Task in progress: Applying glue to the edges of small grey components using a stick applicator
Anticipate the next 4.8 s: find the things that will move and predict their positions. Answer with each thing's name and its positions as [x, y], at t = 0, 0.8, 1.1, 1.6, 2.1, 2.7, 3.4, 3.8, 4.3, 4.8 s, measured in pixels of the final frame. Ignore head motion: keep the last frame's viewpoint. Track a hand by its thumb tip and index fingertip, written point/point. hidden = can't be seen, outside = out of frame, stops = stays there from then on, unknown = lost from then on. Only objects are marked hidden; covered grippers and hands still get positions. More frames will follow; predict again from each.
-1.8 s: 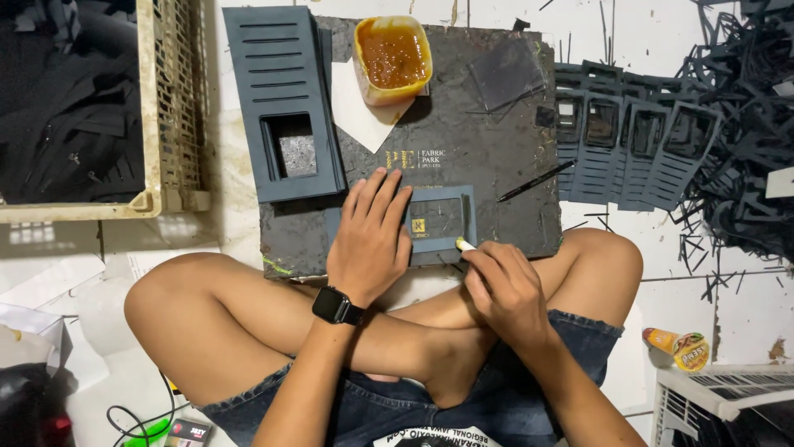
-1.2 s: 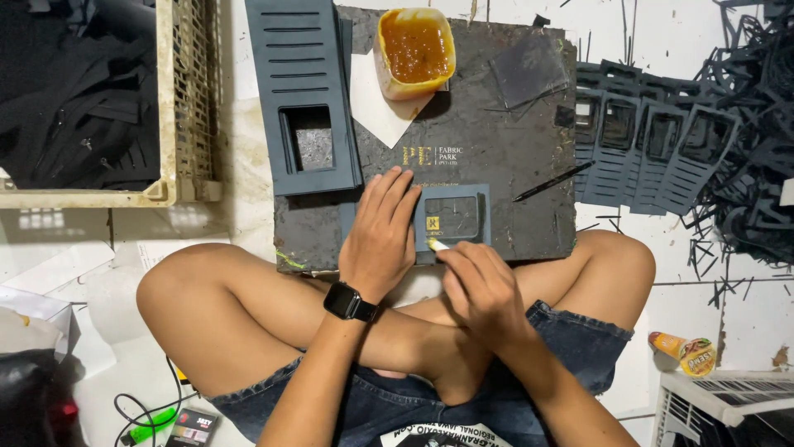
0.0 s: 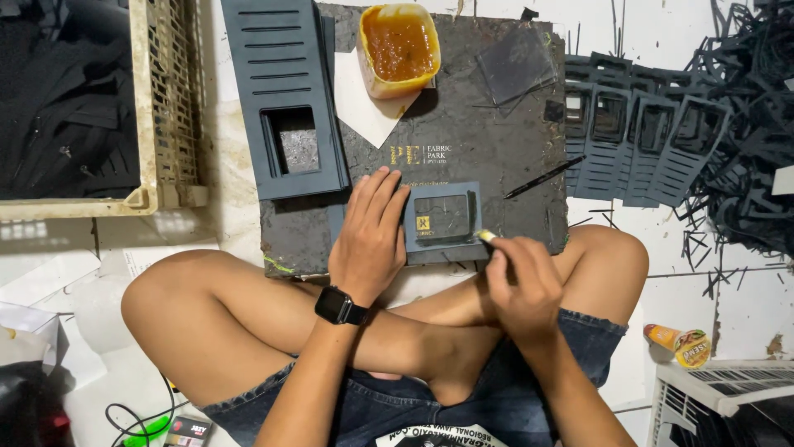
white glue applicator stick: [491, 240] [476, 197] [445, 194] [517, 169] [438, 58] [451, 106] [544, 193] [537, 213] [438, 196] [449, 195]
right hand: [500, 250]/[495, 240] [482, 200]/[479, 193] [449, 198]/[444, 191] [526, 172]/[525, 162] [432, 55]/[440, 44] [462, 96]/[465, 96] [578, 183]/[554, 181] [576, 209]/[567, 205] [449, 188]/[447, 188] [456, 189]/[456, 189]

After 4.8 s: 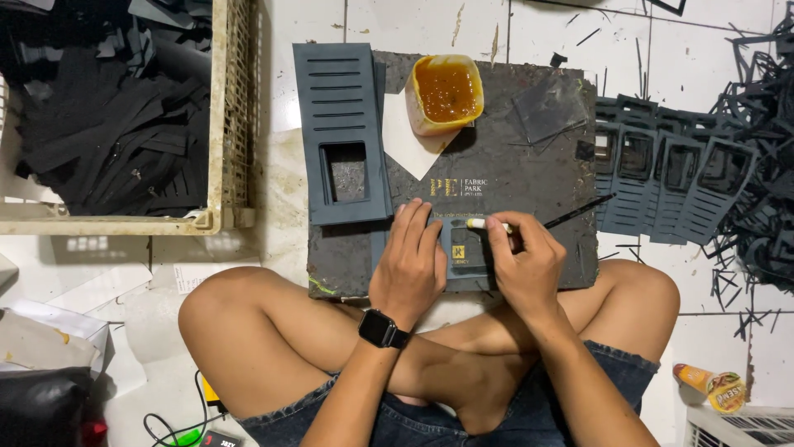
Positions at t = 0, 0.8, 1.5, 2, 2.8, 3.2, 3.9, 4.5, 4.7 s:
white glue applicator stick: [484, 225] [468, 226] [498, 224] [467, 224] [449, 252] [448, 233] [449, 252] [567, 258] [589, 227]
left hand: [433, 235]/[438, 219] [433, 236]/[437, 219] [434, 235]/[437, 218] [431, 235]/[433, 232] [425, 237]/[429, 235] [423, 237]/[428, 235] [424, 236]/[428, 236] [429, 237]/[432, 235] [431, 237]/[438, 227]
right hand: [491, 219]/[491, 219] [474, 228]/[473, 224] [505, 230]/[504, 227] [471, 228]/[470, 224] [455, 254]/[454, 252] [453, 236]/[450, 233] [452, 257]/[450, 253] [577, 263]/[581, 259] [586, 237]/[597, 237]

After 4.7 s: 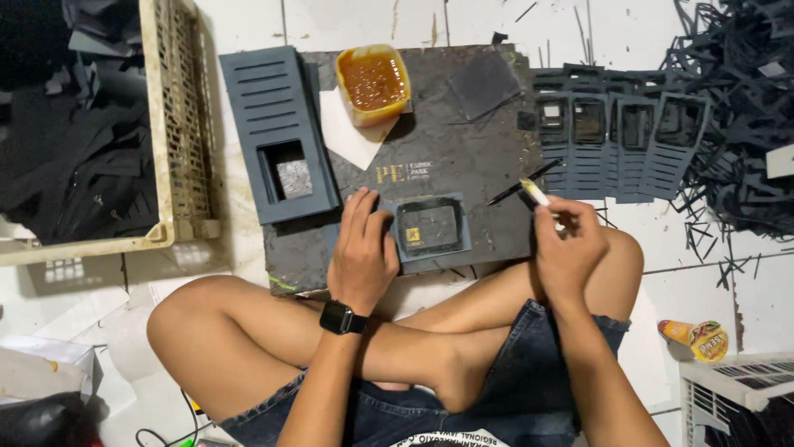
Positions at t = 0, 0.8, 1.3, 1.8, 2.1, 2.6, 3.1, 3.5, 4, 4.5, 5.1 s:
white glue applicator stick: [537, 196] [484, 215] [457, 215] [472, 257] [521, 211] [516, 195] [515, 178] [521, 195] stops
clear plastic sheet: [484, 84] [484, 84] [484, 84] [484, 84] [484, 84] [484, 84] [484, 84] [484, 84] [506, 224] [450, 332] [450, 342]
left hand: [385, 226]/[388, 214] [386, 225]/[390, 212] [383, 224]/[385, 213] [381, 225]/[383, 212] [381, 227]/[384, 214] [384, 226]/[386, 213] [383, 231]/[385, 211] [383, 232]/[385, 211] [407, 248]/[410, 234] [439, 371]/[442, 357] [449, 376]/[453, 371]
right hand: [539, 207]/[549, 205] [490, 216]/[486, 210] [462, 216]/[459, 213] [476, 255]/[471, 255] [532, 219]/[532, 213] [510, 209]/[521, 210] [499, 159]/[506, 141] [479, 123]/[475, 111] [522, 214]/[521, 212] [455, 393]/[462, 381] [463, 398]/[466, 348]

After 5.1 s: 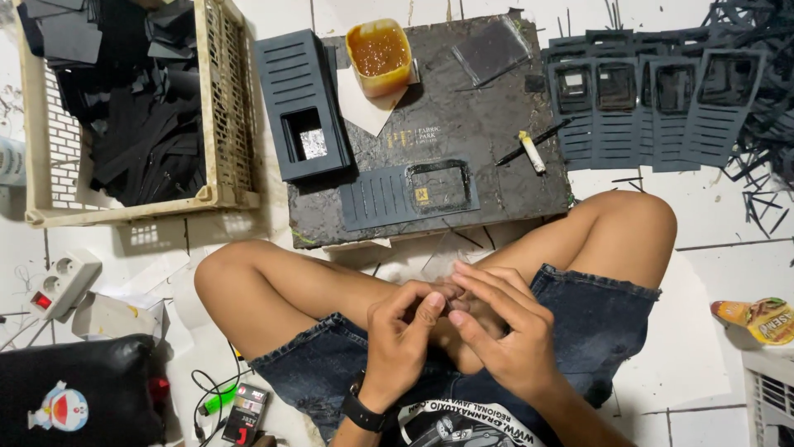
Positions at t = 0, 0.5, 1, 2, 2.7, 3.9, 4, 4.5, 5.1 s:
clear plastic sheet: [444, 273] [431, 275] [430, 276] [441, 280] [376, 268] [424, 252] [434, 251] [442, 199] [441, 195]
left hand: [441, 301]/[448, 302] [445, 299]/[444, 307] [441, 298]/[439, 308] [443, 300]/[449, 309] [356, 276]/[359, 288] [427, 264]/[433, 259] [421, 256]/[424, 254] [415, 231]/[415, 231] [414, 223]/[413, 232]
right hand: [454, 322]/[455, 274] [459, 318]/[442, 284] [462, 313]/[441, 288] [472, 303]/[454, 292] [571, 171]/[559, 156] [480, 245]/[479, 231] [474, 244]/[472, 238] [478, 213]/[481, 211] [474, 205]/[479, 210]

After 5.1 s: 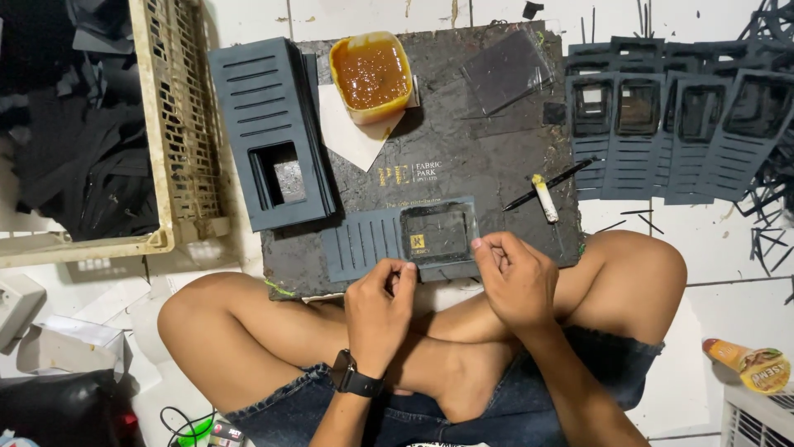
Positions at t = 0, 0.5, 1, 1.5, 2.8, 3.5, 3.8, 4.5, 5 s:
left hand: [409, 268]/[406, 275] [409, 268]/[410, 283] [410, 270]/[408, 287] [412, 263]/[399, 293] [399, 208]/[376, 213] [400, 209]/[377, 216] [399, 205]/[380, 211] [454, 182]/[438, 164] [456, 178]/[437, 158]
right hand: [479, 245]/[484, 250] [475, 242]/[484, 260] [474, 242]/[483, 258] [464, 257]/[459, 253] [418, 250]/[403, 236] [453, 227]/[432, 207] [492, 218]/[466, 201] [481, 227]/[467, 208] [486, 237]/[470, 218]

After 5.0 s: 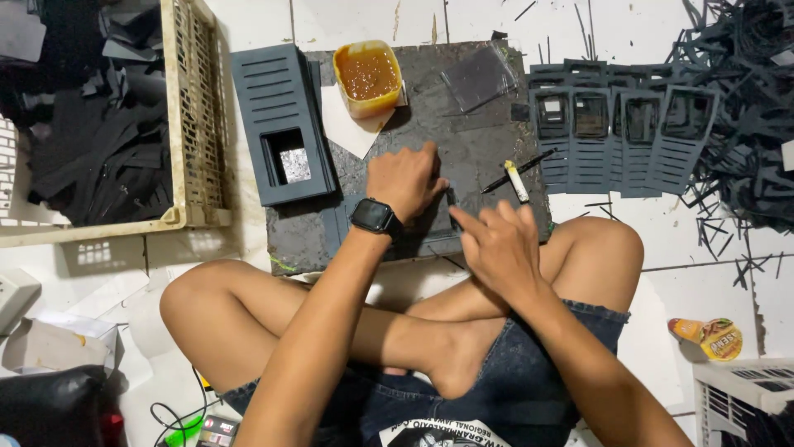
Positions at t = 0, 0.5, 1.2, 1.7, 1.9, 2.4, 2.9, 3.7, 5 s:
white glue applicator stick: [516, 181] [516, 181] [516, 181] [516, 181] [516, 181] [516, 181] [516, 181] [529, 171] [484, 248]
grey slotted panel with window: [402, 230] [402, 230] [393, 216] [402, 234] [424, 251] [532, 265] [581, 136] [555, 136] [555, 136]
clear plastic sheet: [431, 217] [431, 217] [431, 217] [424, 216] [433, 220] [536, 251] [585, 100] [551, 108] [551, 108]
grey slotted panel with window: [279, 124] [279, 124] [279, 124] [279, 124] [279, 124] [279, 124] [279, 124] [279, 124] [355, 234]
left hand: [439, 182]/[422, 166] [441, 184]/[421, 167] [387, 220]/[385, 188] [386, 228]/[382, 224] [403, 257]/[404, 247] [428, 289]/[433, 279] [457, 275]/[466, 262] [399, 286]/[405, 273] [423, 244]/[408, 230]
right hand: [467, 229]/[452, 214] [472, 264]/[457, 243] [475, 282]/[460, 261] [460, 284]/[446, 273] [457, 290]/[446, 269] [558, 299]/[553, 290] [603, 140]/[598, 134] [532, 190]/[540, 170] [487, 269]/[500, 249]

